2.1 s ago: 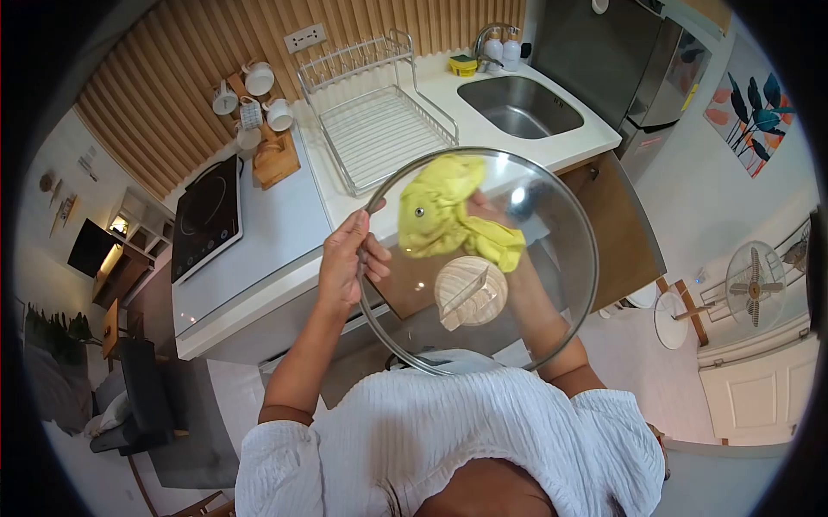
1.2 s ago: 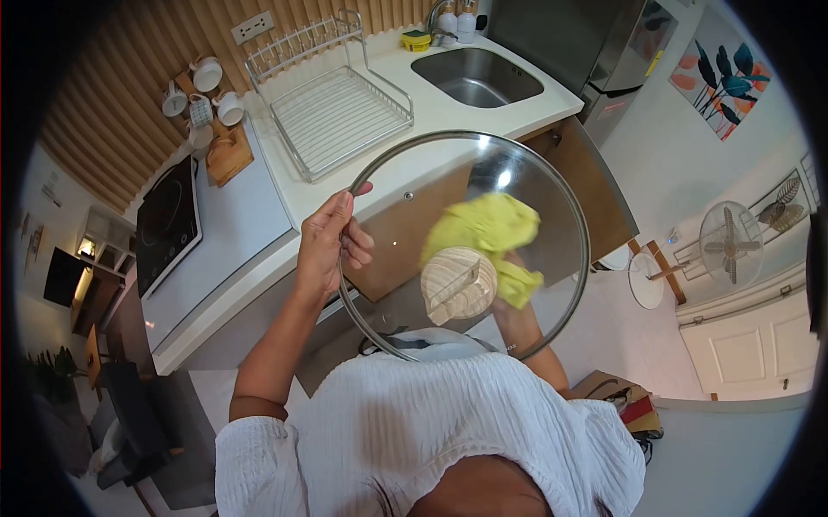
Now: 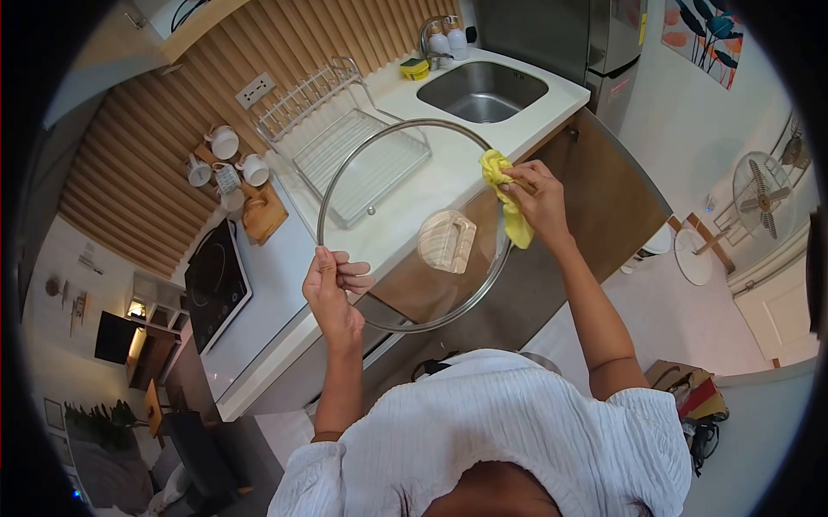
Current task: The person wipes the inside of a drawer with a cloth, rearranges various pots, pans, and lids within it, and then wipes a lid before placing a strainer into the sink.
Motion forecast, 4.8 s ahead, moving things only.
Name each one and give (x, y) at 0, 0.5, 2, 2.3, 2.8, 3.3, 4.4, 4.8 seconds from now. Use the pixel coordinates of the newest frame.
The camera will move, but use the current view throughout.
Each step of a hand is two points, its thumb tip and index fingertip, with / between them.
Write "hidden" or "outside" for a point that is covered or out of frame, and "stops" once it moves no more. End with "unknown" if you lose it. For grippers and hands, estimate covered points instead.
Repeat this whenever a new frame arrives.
glass lid with wooden knob: (414, 225) (429, 205) (494, 253) (476, 259) (505, 259) (486, 260) (530, 147) (511, 79)
yellow cloth: (506, 194) (346, 143) (481, 211) (549, 250) (502, 203) (559, 258) (587, 91) (477, 65)
left hand: (320, 243)/(345, 259) (321, 225)/(348, 238) (375, 225)/(399, 236) (359, 249)/(383, 260) (378, 237)/(403, 257) (364, 247)/(388, 268) (457, 137)/(474, 155) (452, 81)/(466, 92)
right hand: (506, 182)/(500, 168) (382, 157)/(365, 138) (507, 209)/(481, 188) (554, 242)/(533, 226) (506, 187)/(495, 169) (545, 257)/(539, 229) (577, 85)/(581, 85) (483, 81)/(465, 66)

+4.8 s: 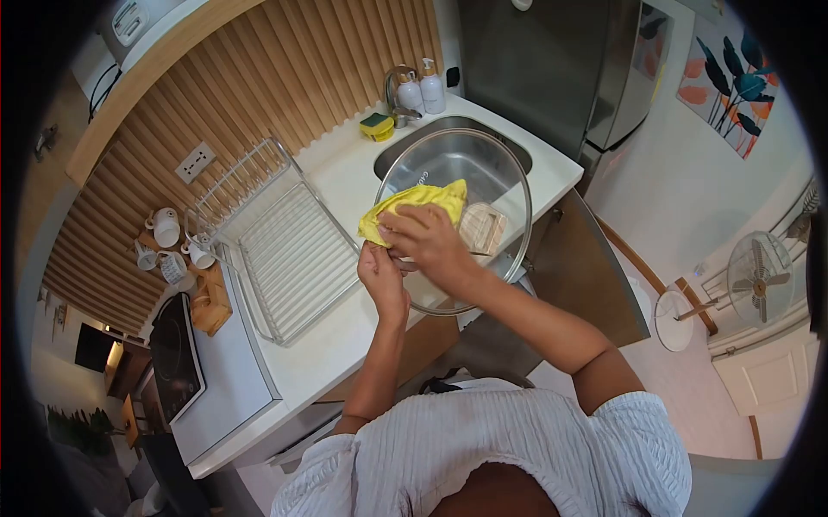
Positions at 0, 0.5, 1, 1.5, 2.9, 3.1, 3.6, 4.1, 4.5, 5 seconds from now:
glass lid with wooden knob: (462, 220) (448, 185) (461, 191) (513, 201) (503, 198) (502, 202) (505, 194) (464, 171) (440, 154) (460, 146)
yellow cloth: (411, 204) (396, 168) (526, 151) (449, 196) (474, 175) (535, 184) (527, 177) (549, 251) (562, 244) (531, 216)
left hand: (374, 230)/(395, 242) (360, 200)/(383, 209) (350, 208)/(378, 221) (407, 188)/(425, 194) (396, 200)/(416, 215) (393, 202)/(412, 218) (397, 197)/(416, 211) (371, 180)/(391, 192) (363, 154)/(381, 166) (457, 123)/(446, 120)
right hand: (418, 228)/(390, 211) (406, 177)/(387, 164) (531, 130)/(522, 120) (471, 163)/(442, 162) (513, 168)/(491, 161) (531, 168)/(507, 157) (538, 169)/(523, 157) (561, 225)/(550, 213) (563, 203)/(559, 211) (522, 186)/(529, 199)

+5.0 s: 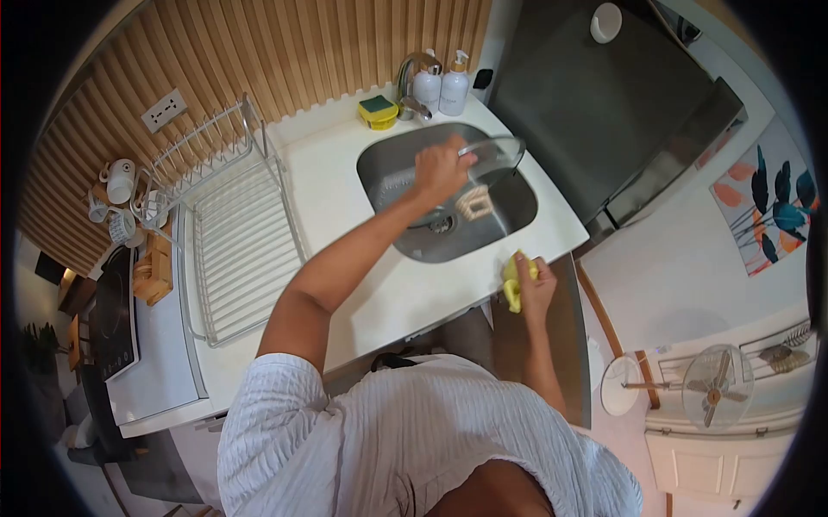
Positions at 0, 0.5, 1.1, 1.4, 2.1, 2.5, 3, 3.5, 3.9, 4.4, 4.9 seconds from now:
glass lid with wooden knob: (463, 185) (441, 181) (447, 189) (462, 198) (463, 218) (451, 214) (446, 175) (433, 150) (430, 153) (420, 163) (431, 179)
yellow cloth: (516, 280) (504, 277) (505, 272) (506, 274) (505, 276) (505, 277) (504, 225) (399, 300) stops
metal sink strainer: (442, 222) (442, 222) (442, 222) (442, 222) (442, 222) (442, 222) (442, 222) (442, 222) (442, 222) (437, 222) (461, 195)
left hand: (470, 154)/(458, 145) (464, 176)/(455, 171) (471, 206)/(471, 201) (495, 213)/(495, 207) (508, 230)/(505, 227) (499, 230)/(496, 228) (445, 182)/(443, 171) (433, 156)/(423, 153) (431, 171)/(423, 173) (423, 183)/(417, 187) (441, 192)/(437, 191)
right hand: (519, 255)/(522, 271) (482, 250)/(495, 255) (480, 249)/(494, 253) (480, 251)/(495, 252) (479, 252)/(491, 258) (479, 254)/(490, 257) (494, 208)/(503, 206) (433, 247)/(425, 249) (428, 246)/(424, 245) (440, 226)/(427, 221) (466, 198)/(457, 198)

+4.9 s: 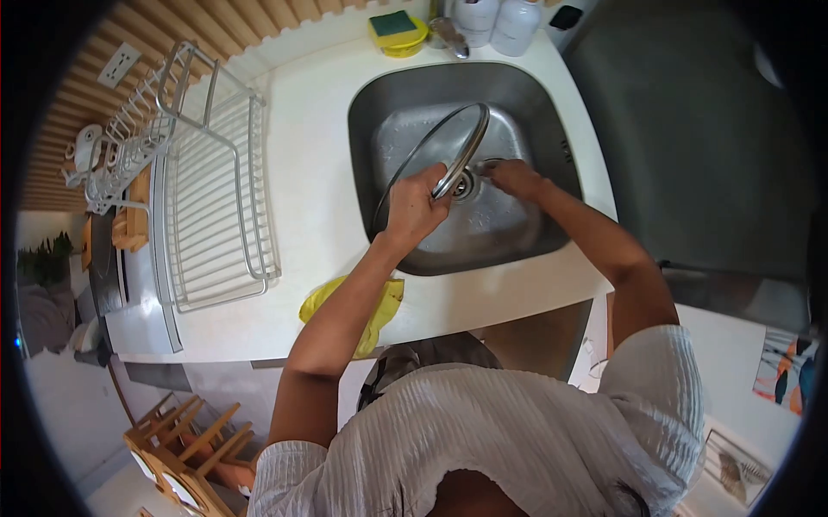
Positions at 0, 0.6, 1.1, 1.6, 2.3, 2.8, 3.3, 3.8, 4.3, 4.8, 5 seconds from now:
glass lid with wooden knob: (433, 165) (451, 205) (462, 194) hidden hidden hidden hidden hidden hidden (454, 191) (454, 191)
metal sink strainer: (489, 168) (616, 335) (508, 489) outside outside outside outside outside outside (453, 514) (422, 443)
left hand: (444, 188)/(437, 187) (472, 246)/(481, 241) (475, 254)/(474, 250) (481, 286)/(480, 274) (451, 459)/(446, 451) (470, 488)/(472, 487) (455, 473)/(457, 471) (441, 469)/(442, 468) (412, 461)/(411, 458) (382, 429)/(382, 425) (343, 387)/(341, 381)
right hand: (494, 175)/(483, 170) (604, 348)/(619, 326) (488, 482)/(510, 484) outside outside outside (455, 516)/(456, 514) outside outside (459, 506)/(450, 515) (448, 440)/(429, 449)

